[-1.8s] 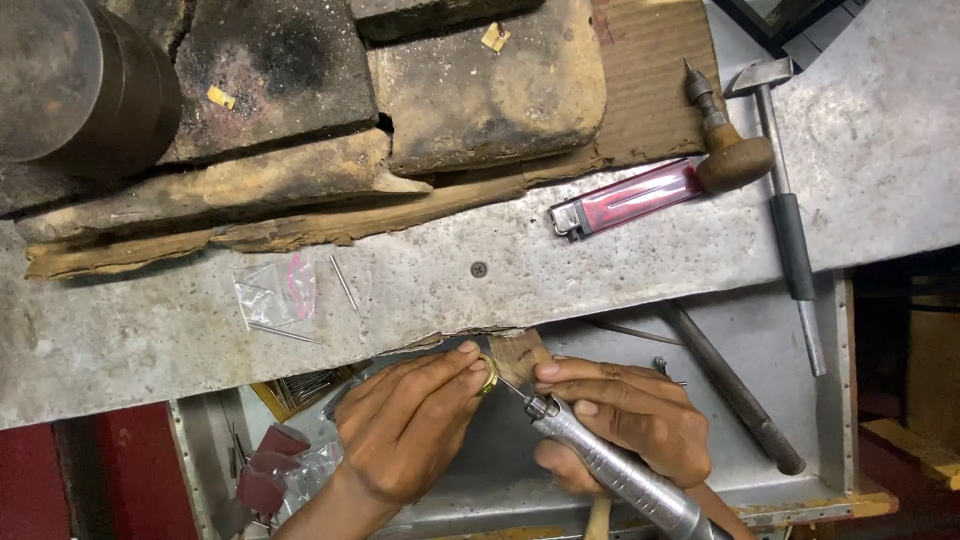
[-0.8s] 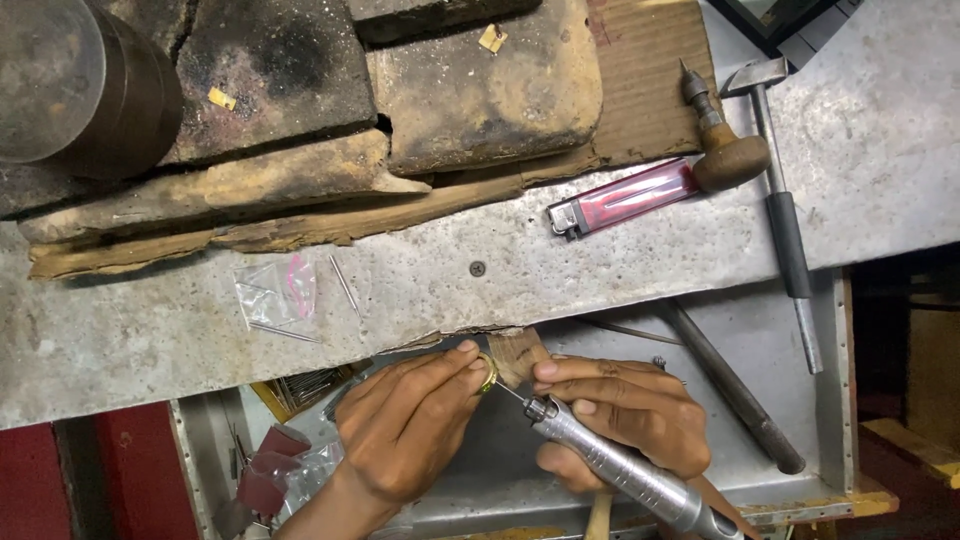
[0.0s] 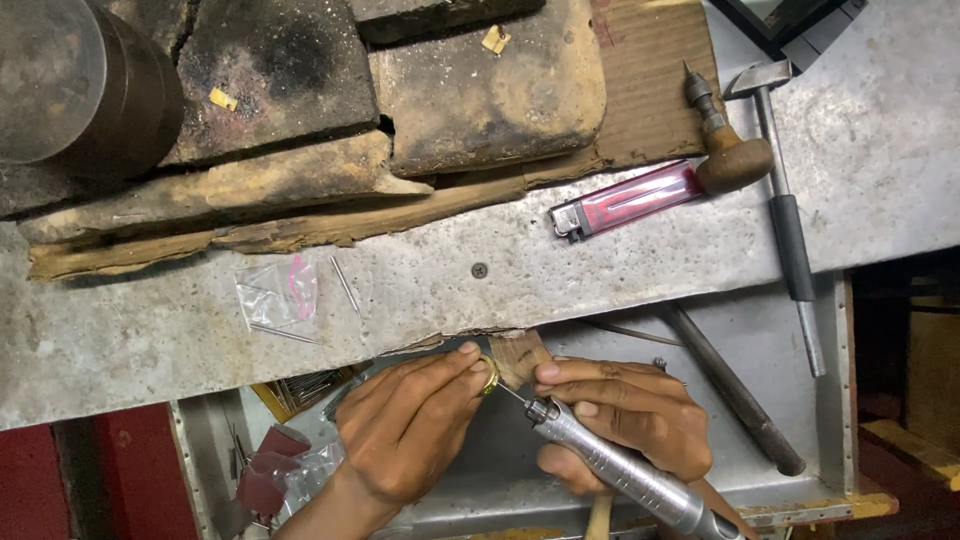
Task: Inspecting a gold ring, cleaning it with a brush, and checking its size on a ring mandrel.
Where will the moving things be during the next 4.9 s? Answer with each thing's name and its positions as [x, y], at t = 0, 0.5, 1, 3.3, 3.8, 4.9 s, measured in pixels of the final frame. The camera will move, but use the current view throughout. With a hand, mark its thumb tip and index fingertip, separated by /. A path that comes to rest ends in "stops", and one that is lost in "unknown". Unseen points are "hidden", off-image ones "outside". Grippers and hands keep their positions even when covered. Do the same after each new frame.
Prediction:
gold ring: [490, 376] [489, 377] [483, 390] hidden hidden [488, 421]
silver rotary tool handpiece: [618, 469] [619, 469] [703, 465] [593, 323] stops
paintbrush with orange-tipped wooden handle: [600, 516] [600, 516] [600, 516] hidden [572, 522] [596, 512]
right hand: [532, 465]/[579, 406] [529, 464]/[576, 405] [642, 449]/[650, 417] unknown

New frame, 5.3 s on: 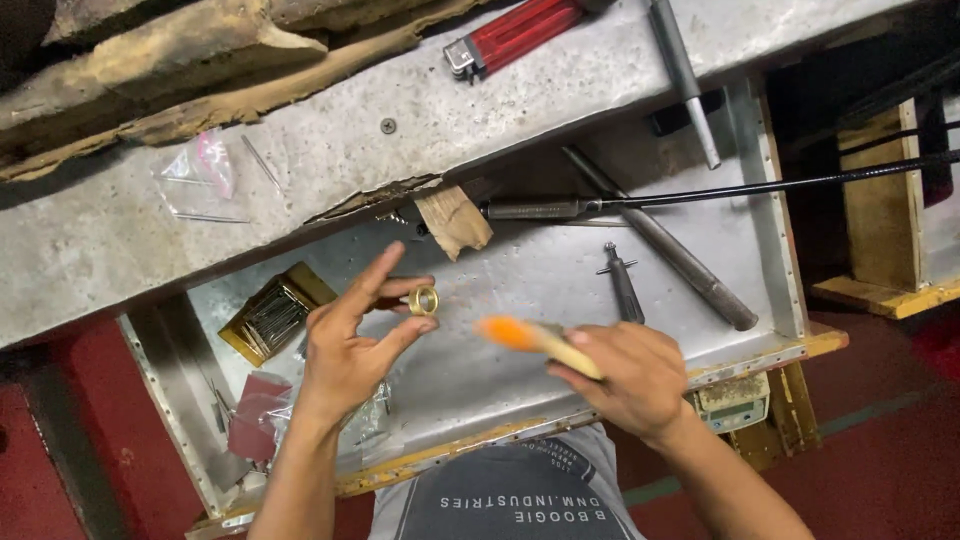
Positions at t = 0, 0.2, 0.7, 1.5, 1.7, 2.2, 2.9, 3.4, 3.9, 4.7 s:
gold ring: [425, 300] [427, 313] [446, 327] [442, 298] [423, 335] [443, 323] [438, 321] [469, 355] [420, 311] [327, 328]
paintbrush with orange-tipped wooden handle: [555, 347] [542, 336] [581, 389] [485, 449] [615, 336] [573, 346] [536, 361] [617, 334] [567, 345] [590, 303]
left hand: [434, 322]/[399, 244] [434, 327]/[396, 245] [435, 341]/[437, 307] [382, 321]/[460, 290] [440, 356]/[458, 339] [426, 329]/[453, 332] [418, 325]/[431, 333] [469, 374]/[471, 358] [406, 343]/[447, 306] [327, 338]/[346, 324]
right hand: [558, 361]/[568, 340] [551, 355]/[558, 329] [527, 369]/[556, 351] [476, 364]/[473, 338] [549, 327]/[562, 307] [562, 366]/[583, 346] [543, 383]/[559, 359] [538, 349]/[542, 337] [521, 340]/[524, 314] [479, 313]/[474, 298]

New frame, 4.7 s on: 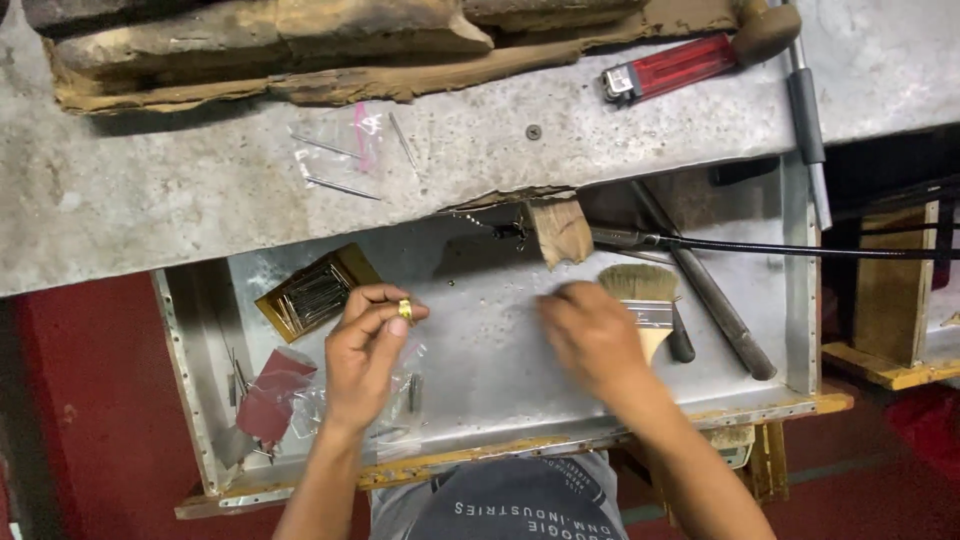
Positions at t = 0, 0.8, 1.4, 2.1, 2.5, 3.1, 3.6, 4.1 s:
gold ring: [405, 310] [445, 370] [544, 376] [547, 381] [554, 384] [552, 398] [563, 398] [567, 406]
left hand: [406, 321]/[422, 310] [443, 391]/[451, 366] [536, 392]/[541, 375] [539, 399]/[543, 380] [547, 402]/[552, 382] [557, 423]/[550, 379] [555, 416]/[565, 396] [556, 419]/[569, 404]
right hand: [547, 320]/[545, 304] [487, 347]/[495, 347] [565, 387]/[564, 372] [560, 396]/[562, 377] [566, 401]/[572, 383] [576, 402]/[586, 390] [586, 402]/[604, 391] [590, 420]/[602, 396]

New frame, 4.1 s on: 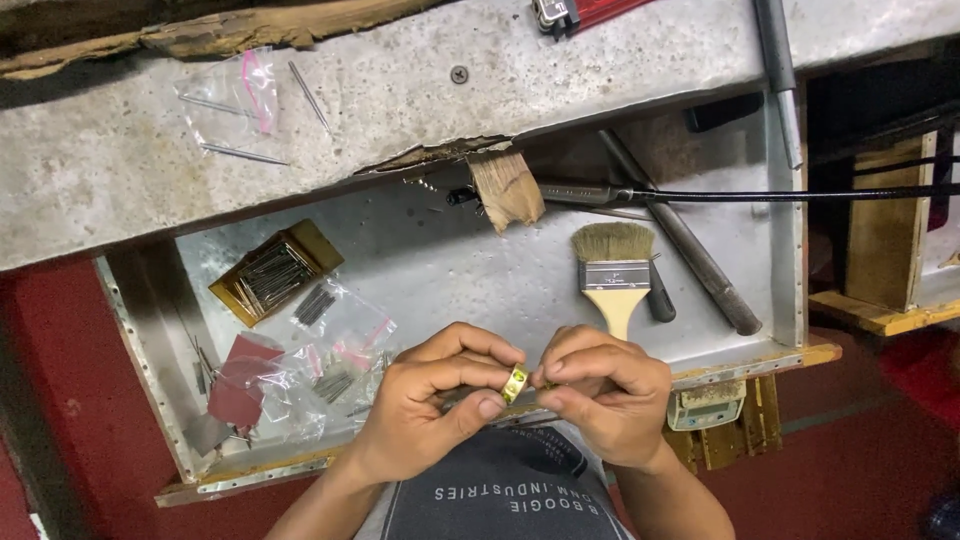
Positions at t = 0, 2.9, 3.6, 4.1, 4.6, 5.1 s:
gold ring: [514, 384] [492, 398] [492, 394] [501, 384] stops
left hand: [501, 398]/[517, 381] [505, 432]/[481, 401] [489, 423]/[487, 392] [493, 407]/[495, 387] stops

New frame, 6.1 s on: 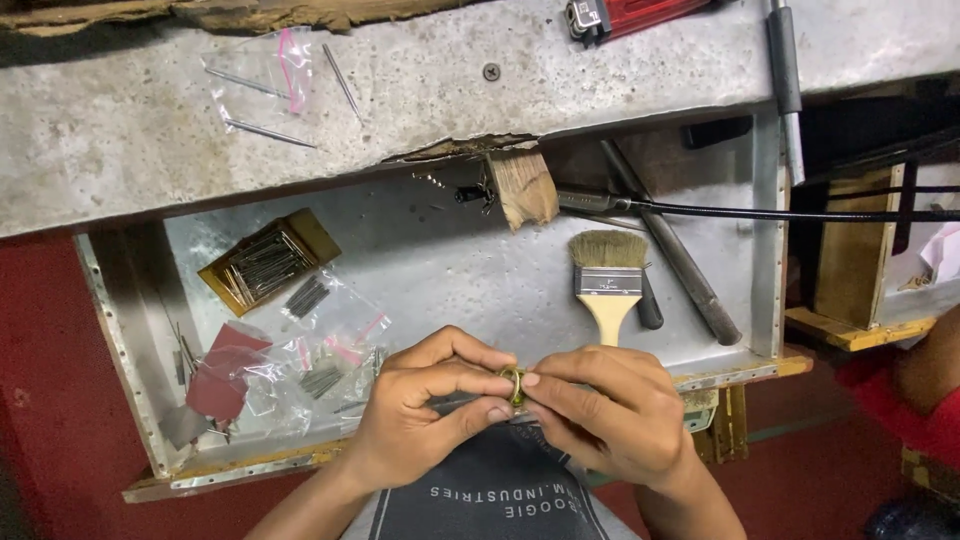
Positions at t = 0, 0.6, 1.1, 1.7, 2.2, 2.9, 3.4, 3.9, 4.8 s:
gold ring: [513, 387] [512, 380] [520, 389] [531, 390] [528, 387] [524, 393] [523, 391] [528, 397] [533, 410]
left hand: [507, 408]/[512, 385] [507, 404]/[512, 381] [512, 410]/[516, 385] [525, 417]/[528, 388] [525, 414]/[522, 384] [517, 417]/[514, 391] [523, 418]/[515, 359] [527, 423]/[515, 373] [523, 418]/[515, 393]
right hand: [527, 400]/[527, 379] [526, 399]/[532, 378] [531, 419]/[536, 400] [542, 408]/[551, 393] [538, 407]/[548, 394] [534, 414]/[547, 397] [537, 409]/[544, 398] [545, 405]/[527, 398] [556, 413]/[540, 407]

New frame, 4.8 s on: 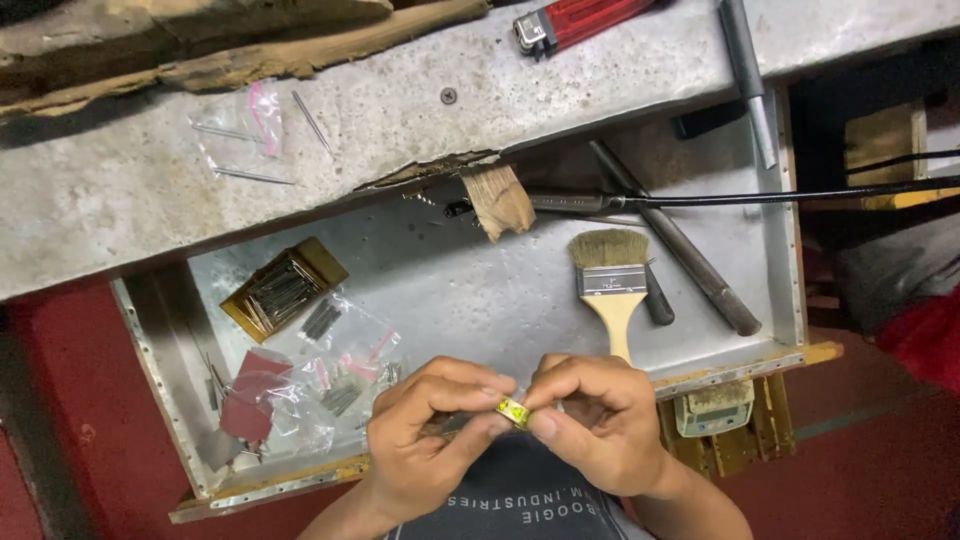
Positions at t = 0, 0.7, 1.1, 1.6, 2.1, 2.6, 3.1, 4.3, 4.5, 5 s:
gold ring: [513, 411] [520, 425] [518, 425] [551, 429] [561, 464] [559, 469] [563, 470] [556, 452] stops
left hand: [503, 420]/[495, 396] [517, 444]/[492, 425] [516, 445]/[489, 425] [549, 462]/[516, 419] [564, 502]/[525, 464] [560, 494]/[530, 480] [564, 513]/[530, 467] [554, 482]/[527, 458] [552, 483]/[525, 455] [558, 488]/[526, 442]
right hand: [534, 413]/[522, 408] [545, 419]/[527, 407] [543, 417]/[526, 403] [578, 449]/[565, 399] [589, 468]/[572, 418] [589, 473]/[574, 425] [586, 474]/[568, 423] [583, 460]/[575, 418] [582, 456]/[576, 416] [586, 447]/[563, 411]

